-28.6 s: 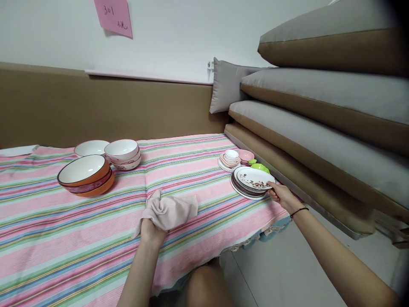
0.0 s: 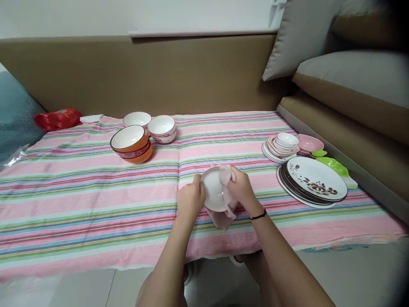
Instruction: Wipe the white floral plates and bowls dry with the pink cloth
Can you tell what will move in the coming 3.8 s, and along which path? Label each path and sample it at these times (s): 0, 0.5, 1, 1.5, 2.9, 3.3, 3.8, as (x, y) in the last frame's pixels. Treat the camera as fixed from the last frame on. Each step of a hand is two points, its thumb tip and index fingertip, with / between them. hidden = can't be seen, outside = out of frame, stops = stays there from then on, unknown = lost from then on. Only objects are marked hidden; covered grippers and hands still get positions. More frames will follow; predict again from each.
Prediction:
pink cloth: (225, 203) (227, 195) (224, 187) (220, 195) (212, 194) (213, 194) (221, 197)
white bowl with pink floral pattern: (214, 188) (219, 181) (210, 178) (201, 183) (200, 183) (207, 185) (210, 187)
left hand: (200, 184)/(200, 180) (214, 178)/(212, 170) (204, 184)/(206, 165) (199, 186)/(192, 166) (195, 178)/(197, 167) (202, 174)/(201, 164) (202, 173)/(208, 176)
right hand: (228, 179)/(224, 177) (235, 171)/(231, 174) (228, 174)/(221, 164) (225, 176)/(217, 174) (203, 189)/(201, 172) (219, 175)/(208, 169) (218, 180)/(211, 173)

